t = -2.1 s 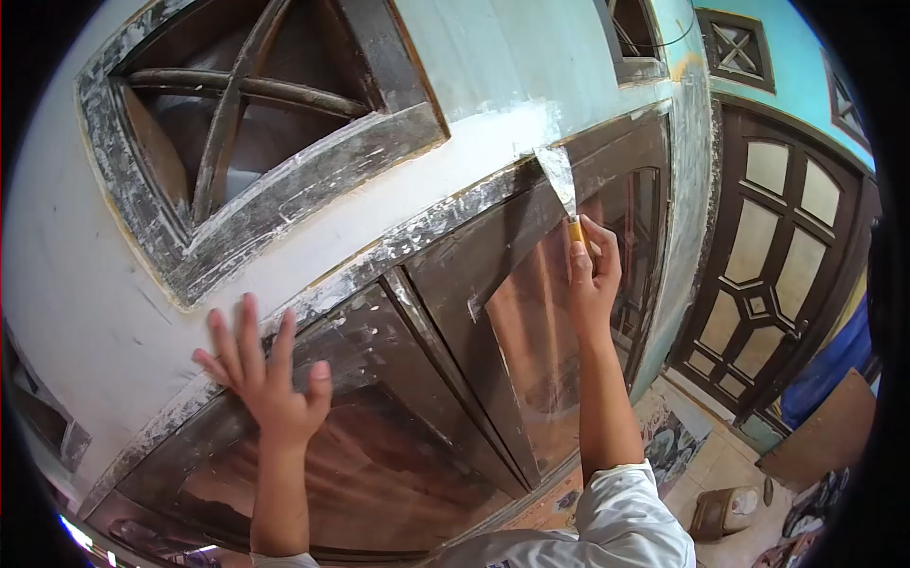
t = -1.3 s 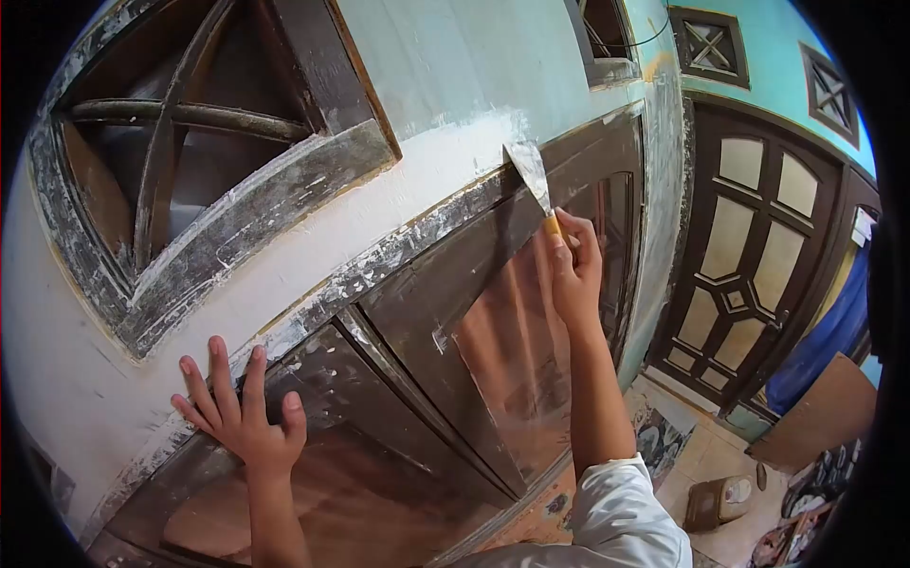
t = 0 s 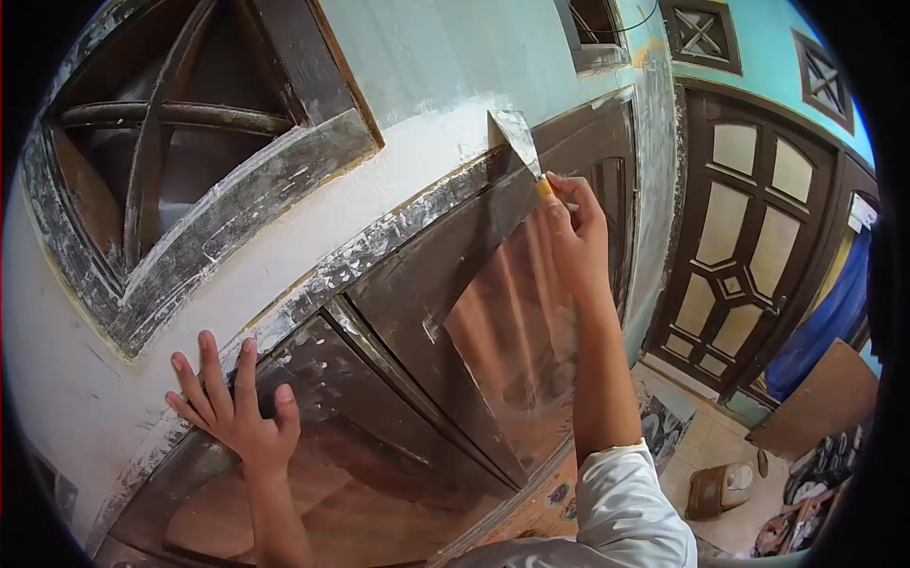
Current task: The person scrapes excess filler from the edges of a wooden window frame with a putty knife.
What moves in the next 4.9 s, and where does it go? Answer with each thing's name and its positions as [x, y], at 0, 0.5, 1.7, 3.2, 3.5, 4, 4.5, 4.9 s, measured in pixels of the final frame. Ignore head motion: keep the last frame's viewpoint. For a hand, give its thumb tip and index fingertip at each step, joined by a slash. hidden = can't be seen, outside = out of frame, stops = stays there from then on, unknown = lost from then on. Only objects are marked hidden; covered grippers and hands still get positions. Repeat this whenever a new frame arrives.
putty knife with yellow handle: [533, 166] [531, 173] [534, 184] [514, 212] [514, 177] [498, 191] [479, 215] [467, 207]
right hand: [548, 200]/[545, 185] [546, 206]/[544, 188] [554, 214]/[549, 200] [527, 248]/[527, 229] [527, 221]/[529, 201] [506, 229]/[513, 207] [489, 249]/[494, 224] [475, 247]/[481, 224]

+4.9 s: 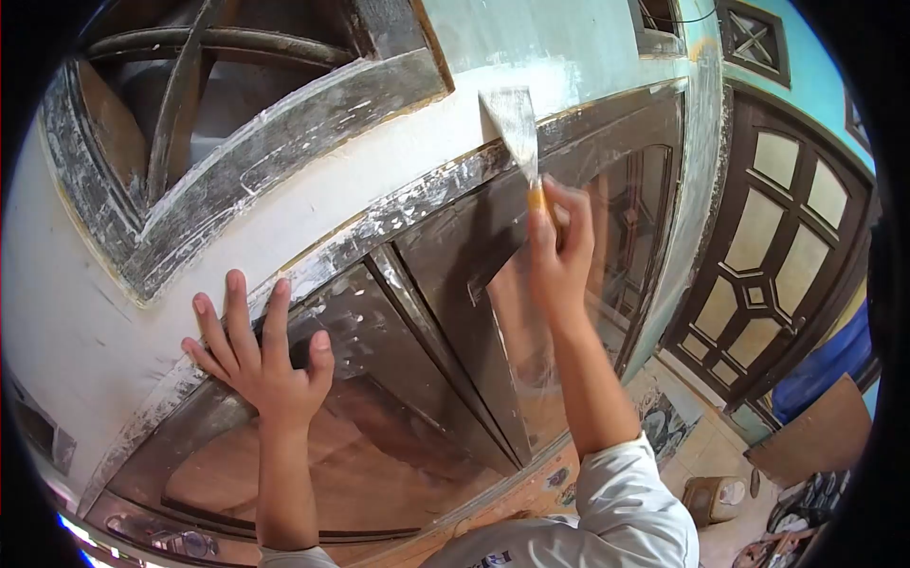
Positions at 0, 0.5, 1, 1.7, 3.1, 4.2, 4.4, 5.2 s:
putty knife with yellow handle: [529, 168] [483, 181] [446, 239] [551, 119] [480, 108] [348, 155] [348, 157] [293, 199]
left hand: [313, 329]/[280, 281] [311, 331]/[284, 285] [285, 375]/[260, 327] [214, 377]/[186, 337] [219, 388]/[190, 348] unknown
right hand: [534, 210]/[541, 188] [493, 236]/[499, 206] [456, 285]/[466, 251] [570, 164]/[574, 138] [524, 115]/[511, 87] [390, 133]/[366, 112] [390, 136]/[365, 115] [328, 187]/[296, 166]

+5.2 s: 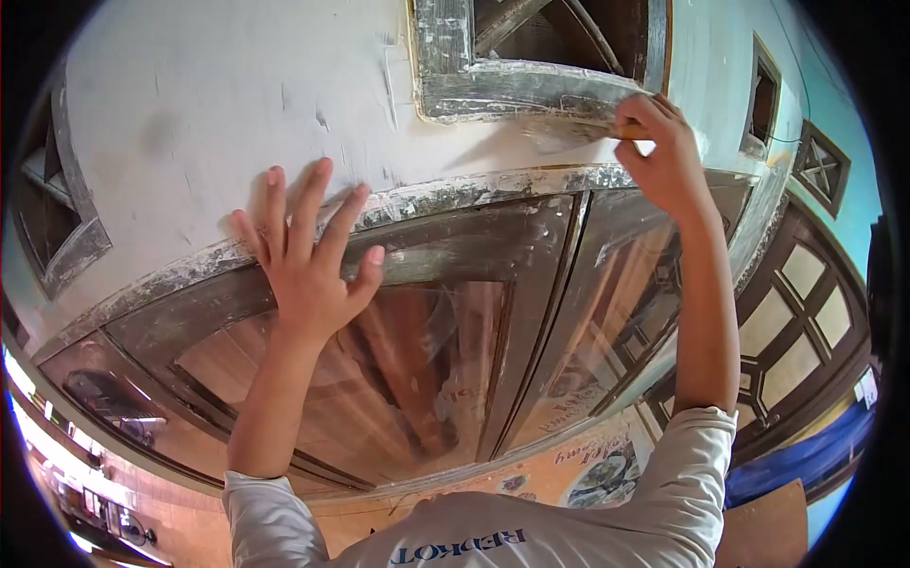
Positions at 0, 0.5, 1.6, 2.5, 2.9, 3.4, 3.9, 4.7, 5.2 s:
putty knife with yellow handle: [594, 132] [541, 129] [518, 135] [539, 311] [552, 304] [521, 314] [530, 221] [521, 131] [548, 96]
left hand: [374, 242]/[364, 190] [367, 242]/[355, 192] [365, 249]/[360, 196] [370, 251]/[361, 200] [384, 256]/[378, 206] [400, 246]/[392, 199] [400, 247]/[395, 205] stops
right hand: [618, 141]/[621, 120] [580, 137]/[579, 115] [559, 150]/[556, 123] [530, 341]/[521, 319] [551, 336]/[526, 322] [519, 337]/[535, 320] [529, 259]/[542, 206] [525, 180]/[531, 128] [557, 145]/[563, 98]

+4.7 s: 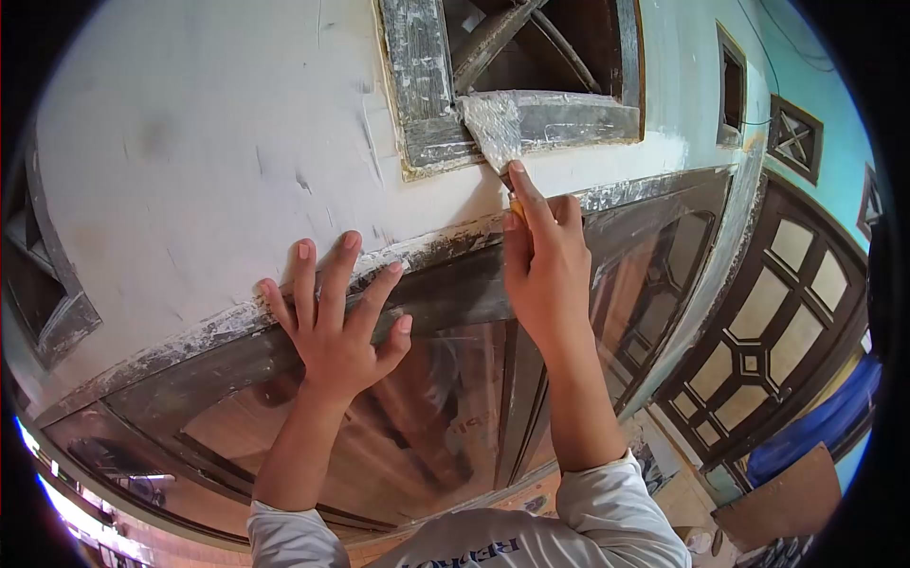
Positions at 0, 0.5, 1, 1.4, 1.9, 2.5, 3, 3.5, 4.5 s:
putty knife with yellow handle: [506, 170] [530, 130] [590, 177] [550, 171] [638, 148] [594, 121] [552, 111] [603, 204] [552, 267]
left hand: [400, 309]/[392, 267] [399, 310]/[390, 268] [401, 307]/[394, 268] [400, 307]/[390, 267] [400, 307]/[391, 267] [384, 317]/[368, 273] [318, 310]/[287, 267] [321, 309]/[291, 269] [326, 312]/[297, 272]
right hand: [515, 221]/[516, 166] [544, 180]/[545, 131] [597, 208]/[584, 174] [575, 188]/[572, 186] [659, 150]/[653, 165] [612, 111]/[640, 125] [568, 101]/[604, 111] [620, 233]/[632, 213] [552, 305]/[552, 278]

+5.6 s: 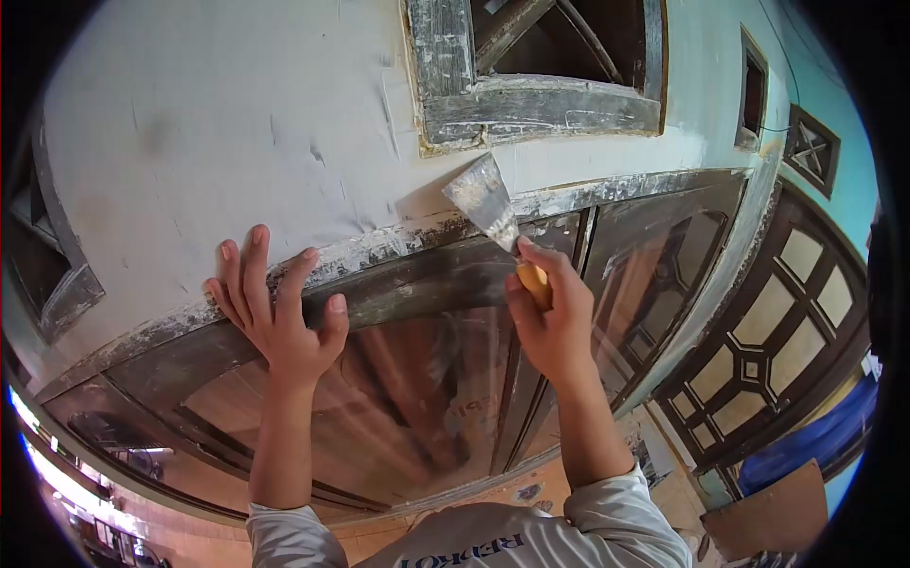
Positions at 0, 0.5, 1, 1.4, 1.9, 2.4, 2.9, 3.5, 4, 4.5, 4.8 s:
putty knife with yellow handle: [510, 241] [527, 221] [559, 241] [632, 257] [664, 200] [687, 190] [608, 218] [462, 228] [433, 218] [441, 214] [453, 203]
left hand: [331, 291]/[306, 251] [332, 293]/[306, 252] [329, 295]/[305, 255] [325, 293]/[290, 245] [372, 293]/[344, 238] [396, 265]/[366, 217] [387, 270]/[362, 225] [285, 319]/[248, 272] [231, 269]/[196, 217] stops
right hand: [520, 279]/[525, 243] [548, 262]/[552, 229] [571, 276]/[573, 242] [622, 286]/[634, 260] [655, 229]/[666, 207] [681, 219]/[687, 201] [616, 250]/[622, 221] [489, 265]/[478, 226] [439, 268]/[448, 231] [453, 268]/[454, 228] [469, 255]/[460, 217]

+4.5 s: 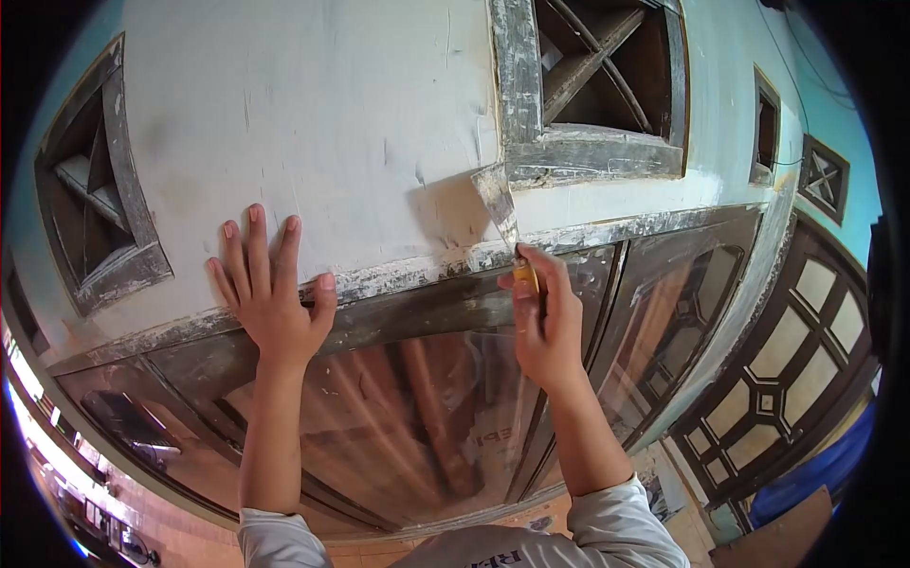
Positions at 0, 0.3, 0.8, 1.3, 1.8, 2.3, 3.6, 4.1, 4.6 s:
putty knife with yellow handle: [512, 239] [520, 230] [515, 230] [517, 179] [524, 81] outside [532, 193] [538, 259] [542, 256]
left hand: [320, 269]/[291, 219] [319, 270]/[292, 219] [320, 270]/[289, 220] [322, 270]/[289, 220] [320, 270]/[287, 219] [321, 271]/[287, 220] [320, 271]/[287, 220] [316, 274]/[288, 228] [340, 298]/[315, 255]
right hand: [519, 283]/[522, 250] [532, 273]/[524, 243] [528, 268]/[519, 239] [534, 216]/[521, 192] [543, 109]/[525, 92] outside [549, 222]/[533, 203] [552, 290]/[544, 266] [552, 289]/[547, 265]

